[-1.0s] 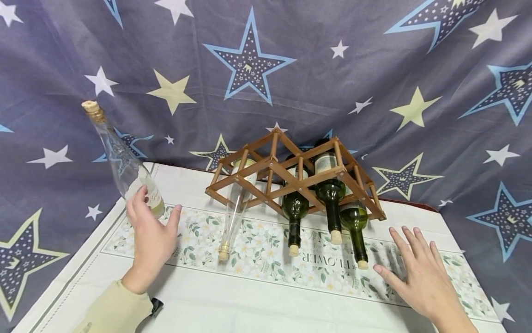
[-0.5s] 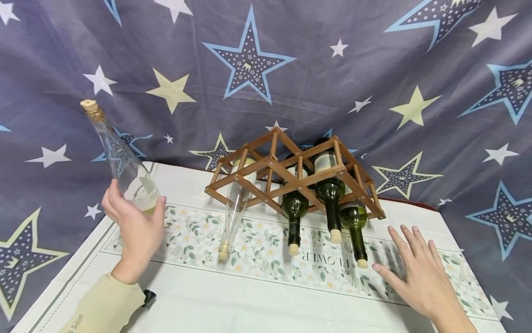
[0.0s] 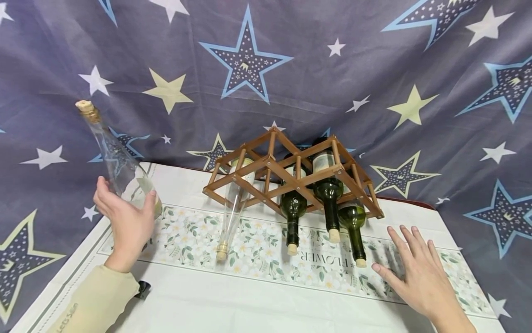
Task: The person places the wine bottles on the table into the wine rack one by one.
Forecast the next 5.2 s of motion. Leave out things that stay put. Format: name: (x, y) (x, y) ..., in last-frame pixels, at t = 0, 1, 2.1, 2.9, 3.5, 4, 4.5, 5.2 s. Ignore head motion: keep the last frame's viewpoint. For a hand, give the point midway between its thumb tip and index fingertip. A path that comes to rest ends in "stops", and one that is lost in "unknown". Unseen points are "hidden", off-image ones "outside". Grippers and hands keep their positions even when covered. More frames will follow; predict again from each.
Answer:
clear glass wine bottle with cork: (122, 168) (122, 168) (121, 168) (123, 169) (128, 172) (135, 176) (142, 179) (159, 182)
left hand: (124, 182) (125, 182) (128, 183) (136, 184) (147, 186) (156, 188) (166, 191) (185, 195)

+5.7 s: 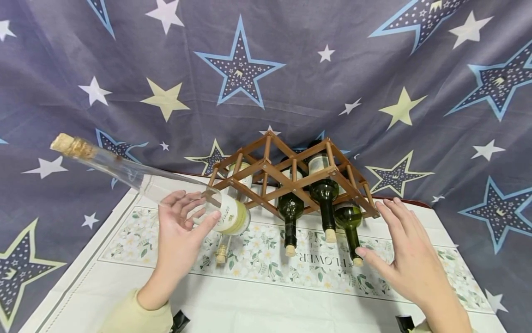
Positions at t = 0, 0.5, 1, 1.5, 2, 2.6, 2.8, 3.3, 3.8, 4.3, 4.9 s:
clear glass wine bottle with cork: (173, 190) (188, 194) (204, 197) (216, 199) (226, 202) (235, 203) (237, 205) (240, 205) (240, 205) (240, 204) (257, 197)
left hand: (196, 202) (209, 204) (222, 207) (231, 208) (242, 211) (251, 213) (253, 214) (258, 215) (258, 215) (260, 214) (249, 206)
right hand: (358, 225) (346, 223) (333, 221) (314, 223) (295, 224) (276, 226) (274, 226) (273, 225) (273, 224) (275, 222) (290, 215)

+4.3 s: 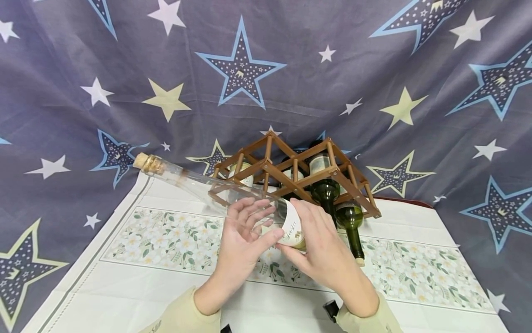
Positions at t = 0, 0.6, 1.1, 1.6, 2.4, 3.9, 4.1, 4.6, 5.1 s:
clear glass wine bottle with cork: (242, 203) (259, 197) (272, 191) (279, 191) (274, 198) (271, 217) (271, 217) (267, 219) (256, 223)
left hand: (261, 214) (250, 206) (238, 199) (235, 197) (245, 199) (255, 215) (254, 215) (252, 219) (241, 224)
right hand: (276, 222) (292, 215) (308, 208) (318, 205) (317, 208) (306, 217) stops

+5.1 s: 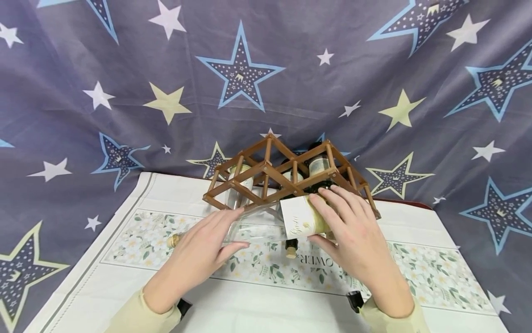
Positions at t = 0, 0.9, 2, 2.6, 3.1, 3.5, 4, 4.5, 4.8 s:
clear glass wine bottle with cork: (256, 225) (244, 230) (230, 227) (226, 227) (225, 225) (226, 224) (232, 225) (238, 226) (242, 225)
left hand: (241, 225) (222, 231) (207, 233) (204, 232) (202, 232) (202, 233) (206, 239) (212, 243) (218, 242)
right hand: (302, 217) (317, 211) (353, 222) (365, 229) (373, 234) stops

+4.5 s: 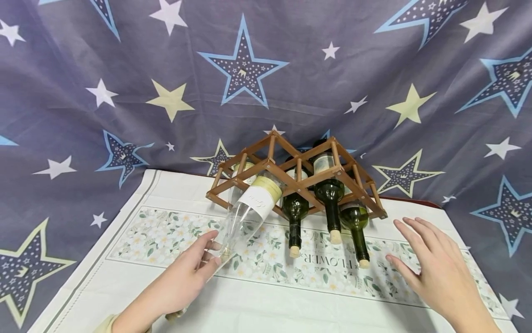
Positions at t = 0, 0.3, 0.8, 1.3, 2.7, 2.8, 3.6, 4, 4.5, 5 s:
clear glass wine bottle with cork: (241, 225) (245, 223) (252, 216) (255, 210) (265, 197) (265, 196) (267, 188) (267, 186) stops
left hand: (215, 242) (221, 241) (229, 235) (236, 230) (251, 211) (252, 210) (255, 201) (255, 198) (256, 194) (256, 193)
right hand: (382, 237) (381, 237) (381, 239) (379, 240) (379, 243) (379, 243) (378, 244) (376, 245) stops

